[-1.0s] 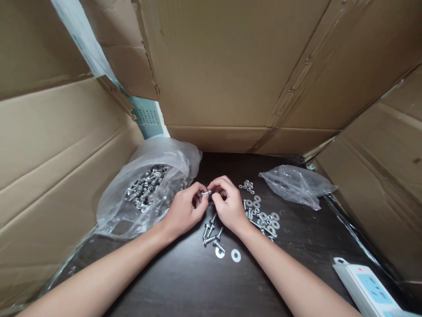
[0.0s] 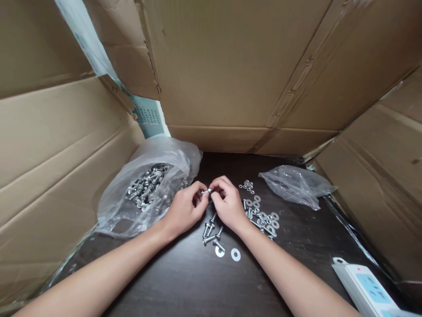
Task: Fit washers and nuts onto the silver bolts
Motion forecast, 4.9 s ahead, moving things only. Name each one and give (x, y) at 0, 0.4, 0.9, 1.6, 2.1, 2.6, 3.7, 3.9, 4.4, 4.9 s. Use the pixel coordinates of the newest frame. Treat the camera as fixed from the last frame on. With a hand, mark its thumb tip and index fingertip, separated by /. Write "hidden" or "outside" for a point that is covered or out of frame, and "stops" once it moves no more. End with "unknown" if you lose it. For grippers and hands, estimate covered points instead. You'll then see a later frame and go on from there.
right hand: (214, 193)/(210, 195) (209, 193)/(208, 193) (208, 192)/(207, 193) (210, 193)/(208, 192) (210, 192)/(213, 200) (212, 186)/(218, 203) (216, 191)/(207, 193) (220, 192)/(213, 193) stops

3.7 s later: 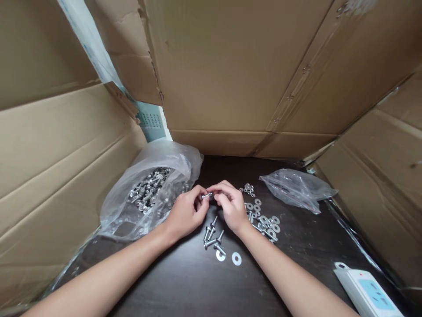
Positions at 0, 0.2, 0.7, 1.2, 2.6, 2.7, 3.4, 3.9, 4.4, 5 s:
right hand: (217, 194)/(208, 195) (221, 194)/(214, 195) (222, 193)/(216, 194) (219, 192)/(213, 193) (211, 188)/(216, 203) (211, 187)/(215, 203) (211, 189)/(217, 202) (214, 192)/(213, 199) (212, 187)/(217, 203) (212, 191)/(215, 203)

